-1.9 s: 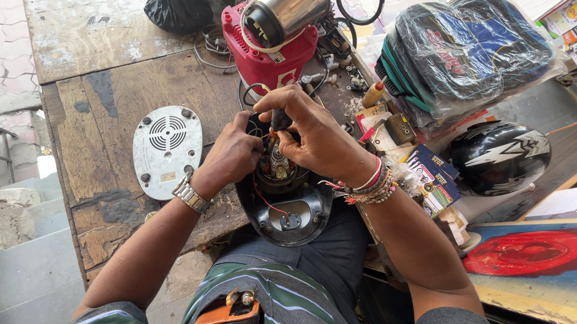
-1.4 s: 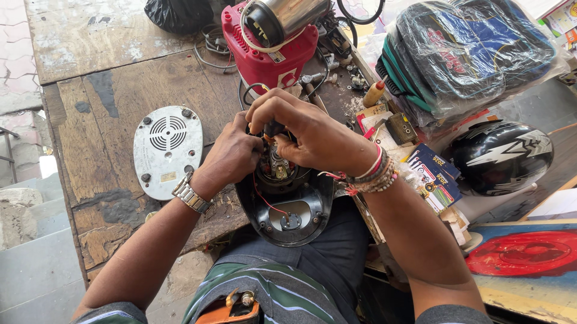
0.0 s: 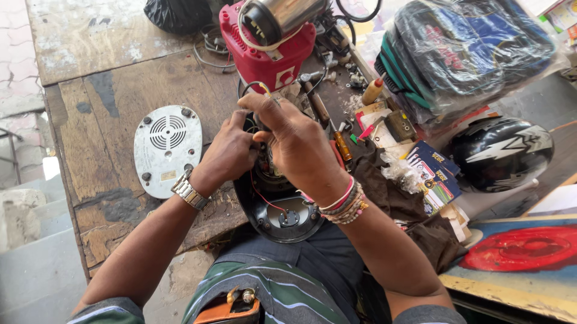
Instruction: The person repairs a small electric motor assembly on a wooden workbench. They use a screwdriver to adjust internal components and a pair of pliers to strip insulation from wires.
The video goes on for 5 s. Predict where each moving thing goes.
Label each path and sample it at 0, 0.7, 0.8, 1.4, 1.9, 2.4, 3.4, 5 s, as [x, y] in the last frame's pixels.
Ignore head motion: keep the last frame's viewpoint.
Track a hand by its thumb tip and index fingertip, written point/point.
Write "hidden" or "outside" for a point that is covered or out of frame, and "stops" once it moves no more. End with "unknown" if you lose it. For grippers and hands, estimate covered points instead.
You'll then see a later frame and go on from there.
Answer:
black motor housing with wires: [275, 184] [279, 177] [278, 174] [277, 178] [275, 181] [272, 177] [274, 147] [276, 152]
black-handled screwdriver: [262, 124] [372, 187] [351, 197] [339, 188] [339, 188] [339, 188] hidden hidden
left hand: [255, 152]/[258, 141] [232, 184]/[217, 154] [239, 193]/[222, 161] [244, 196]/[222, 162] [242, 199]/[218, 165] [240, 193]/[220, 158] [235, 130]/[252, 104] [239, 165]/[223, 137]
right hand: [269, 131]/[243, 98] [364, 186]/[378, 182] [340, 199]/[351, 194] [303, 221]/[312, 209] [297, 240]/[307, 228] [288, 201]/[292, 190] [307, 172]/[338, 143] unknown

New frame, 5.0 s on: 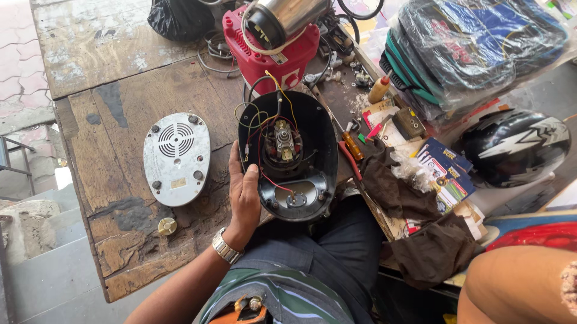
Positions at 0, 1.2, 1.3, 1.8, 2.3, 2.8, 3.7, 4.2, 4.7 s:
black motor housing with wires: [288, 155] [305, 151] [303, 152] [295, 152] stops
left hand: [253, 169]/[237, 142] [269, 167]/[253, 141] [267, 167]/[250, 140] [261, 164]/[242, 137] [260, 164]/[241, 137] [261, 160]/[239, 133] [265, 125]/[268, 124] [261, 117]/[262, 112] [260, 117]/[260, 110]

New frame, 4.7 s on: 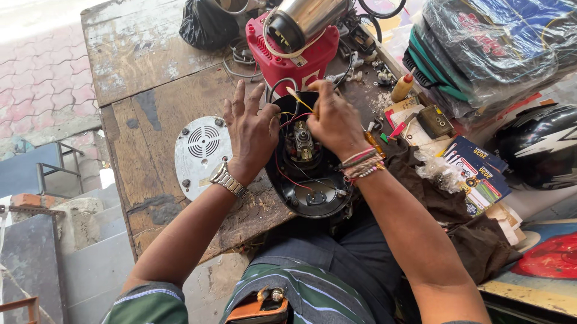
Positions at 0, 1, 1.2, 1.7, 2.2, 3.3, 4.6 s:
left hand: [277, 120]/[276, 114] [268, 160]/[240, 137] [271, 165]/[246, 137] [306, 159]/[314, 136] [307, 154]/[307, 142] [292, 147]/[289, 141] [300, 153]/[302, 146]
right hand: [312, 116]/[315, 91] [332, 138]/[331, 123] [335, 136]/[336, 118] [318, 151]/[320, 146] [319, 148]/[318, 142] [341, 137]/[345, 127] [315, 154]/[317, 143]

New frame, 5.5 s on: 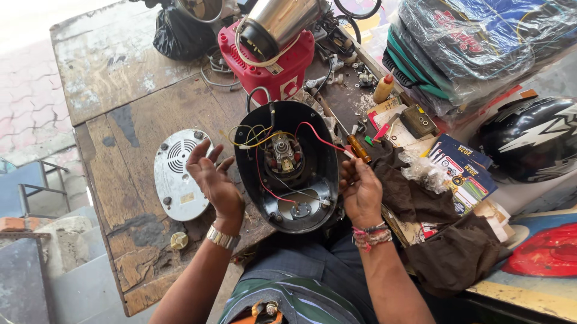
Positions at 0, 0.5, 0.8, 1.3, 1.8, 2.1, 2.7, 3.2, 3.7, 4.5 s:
black motor housing with wires: [288, 167] [294, 174] [296, 186] [299, 184] [299, 164] stops
red mixer base with steel jar tied on: [270, 50] [270, 50] [276, 45] [255, 40] stops
grey coiled cable: [217, 70] [217, 70] [217, 70] [217, 70] [217, 70] [213, 72] [214, 75] [208, 70] [201, 66] [207, 92]
left hand: [214, 159]/[212, 147] [265, 180]/[262, 171] [257, 186]/[261, 173] [263, 189]/[263, 174] [221, 117]/[220, 115] [228, 80]/[229, 78] [236, 83]/[232, 80] [219, 71]/[216, 70] [228, 69]/[225, 64] [165, 61]/[171, 60]
right hand: [362, 161]/[354, 159] [317, 98]/[326, 81] [293, 99]/[301, 65] [277, 93]/[290, 62] [361, 182]/[363, 174] [355, 250]/[350, 246] [355, 259]/[352, 254] [357, 221]/[356, 214] [357, 182]/[354, 163] [369, 163]/[365, 168]

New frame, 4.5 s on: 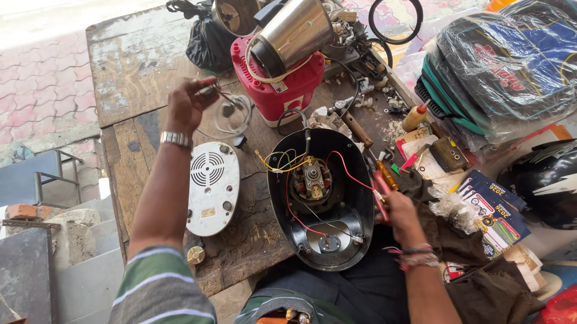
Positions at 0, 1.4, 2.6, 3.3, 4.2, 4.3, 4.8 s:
red-handled pliers: [380, 191] [241, 237] [246, 250] [248, 248] [247, 236] [248, 237] [264, 277]
grey coiled cable: [231, 112] [216, 224] [214, 243] [215, 245] [220, 250] [220, 247] [205, 117]
short red wire piece: hidden [216, 174] [214, 190] [214, 194] [228, 205] [227, 206] hidden
left hand: [194, 79]/[199, 79] [200, 183]/[201, 184] [200, 199]/[203, 195] [197, 201]/[203, 197] [213, 216]/[219, 215] [211, 214]/[218, 213] [184, 61]/[186, 63]
right hand: [388, 194]/[384, 197] [250, 257]/[229, 243] [263, 282]/[238, 257] [264, 284]/[240, 258] [267, 250]/[244, 263] [264, 253]/[246, 270] [269, 320]/[249, 287]

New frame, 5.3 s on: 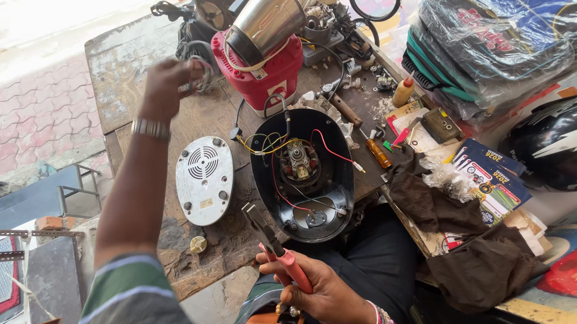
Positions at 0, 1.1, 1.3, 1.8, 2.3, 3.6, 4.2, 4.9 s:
red-handled pliers: [276, 250] [381, 235] [361, 238] [368, 222] [355, 213] [385, 217] [357, 169] [354, 171]
grey coiled cable: [197, 72] [187, 84] stops
short red wire piece: hidden [323, 173] [333, 183] [349, 203] [324, 197] [326, 190] [292, 185] [322, 196]
left hand: [190, 63]/[194, 62] [311, 175]/[306, 173] [322, 188]/[317, 183] [340, 214]/[337, 207] [336, 212]/[335, 207] [319, 195]/[326, 201] [281, 176]/[291, 178] [294, 182]/[304, 179]
right hand: [284, 296]/[266, 267] [372, 256]/[366, 242] [355, 264]/[351, 252] [343, 244]/[355, 232] [350, 231]/[358, 211] [378, 230]/[366, 234] [358, 181]/[360, 168] [334, 201]/[332, 194]

